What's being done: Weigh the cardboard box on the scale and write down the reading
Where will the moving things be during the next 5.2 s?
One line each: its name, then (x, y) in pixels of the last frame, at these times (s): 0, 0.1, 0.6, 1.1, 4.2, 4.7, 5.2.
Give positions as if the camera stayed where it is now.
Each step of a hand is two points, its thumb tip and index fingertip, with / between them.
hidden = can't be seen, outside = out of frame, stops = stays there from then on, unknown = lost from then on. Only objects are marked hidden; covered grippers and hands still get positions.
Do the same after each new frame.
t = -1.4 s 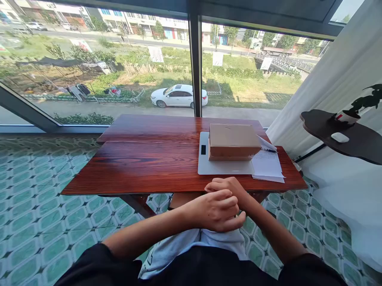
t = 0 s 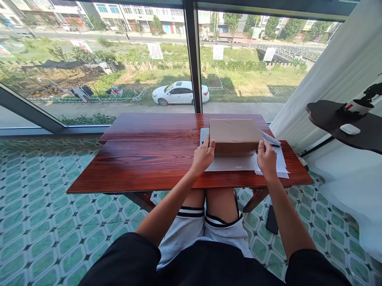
brown cardboard box: (234, 137) (234, 136) (235, 137) (233, 134) (173, 141) (170, 143) (170, 143)
black pen: (275, 145) (275, 145) (275, 145) (275, 145) (275, 145) (275, 145) (267, 144)
left hand: (214, 140)/(209, 132) (213, 140)/(209, 132) (213, 140)/(209, 133) (209, 139)/(206, 131) (139, 148)/(142, 141) (175, 145)/(169, 128) (265, 173)/(279, 160)
right hand: (261, 142)/(259, 137) (261, 141)/(259, 137) (261, 141)/(259, 138) (261, 139)/(260, 136) (191, 144)/(194, 140) (230, 134)/(230, 130) (271, 140)/(268, 137)

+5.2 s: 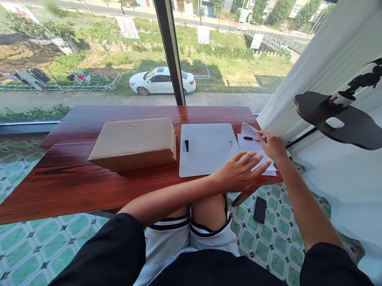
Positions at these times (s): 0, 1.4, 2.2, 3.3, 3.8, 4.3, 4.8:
black pen: (254, 139) (273, 146) stops
left hand: (254, 177)/(269, 162) (262, 191)/(270, 181) stops
right hand: (259, 137)/(256, 132) (270, 139)/(264, 138) (257, 144)/(259, 151) stops

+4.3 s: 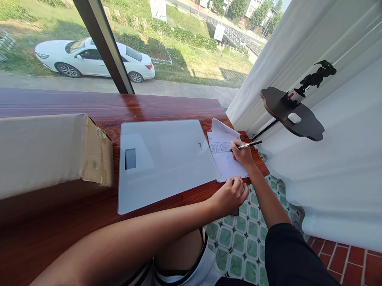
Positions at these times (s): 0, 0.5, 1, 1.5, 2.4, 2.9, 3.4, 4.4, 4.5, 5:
brown cardboard box: (53, 164) (53, 164) (53, 164) (53, 164) (53, 164) (53, 164) (53, 164) (53, 164) (53, 164) outside
black pen: (247, 145) (248, 146) (238, 139) (228, 137) (230, 142) stops
left hand: (240, 195)/(244, 183) (240, 195)/(244, 184) (241, 195)/(244, 184) (239, 195)/(243, 184) (230, 207)/(238, 202) (146, 216)/(159, 215) unknown
right hand: (231, 143)/(233, 151) (231, 142)/(233, 150) (241, 138)/(243, 134) (238, 138)/(236, 136) (243, 136)/(238, 141) (243, 137)/(238, 140) (247, 138)/(243, 142) (110, 167)/(134, 142) (67, 187)/(117, 140) (57, 195)/(73, 152)

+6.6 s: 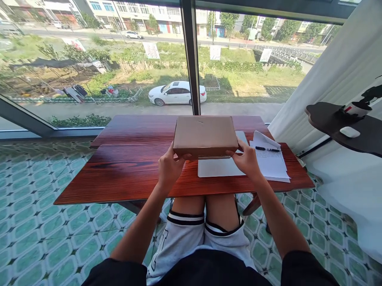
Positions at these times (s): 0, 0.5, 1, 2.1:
brown cardboard box: (205, 136) (228, 136) (234, 138) (235, 140)
left hand: (188, 153)/(181, 147) (211, 151)/(205, 141) (217, 152)/(212, 143) (198, 144)/(194, 134)
right hand: (227, 152)/(231, 133) (248, 150)/(252, 136) (254, 150)/(256, 137) (266, 139)/(266, 131)

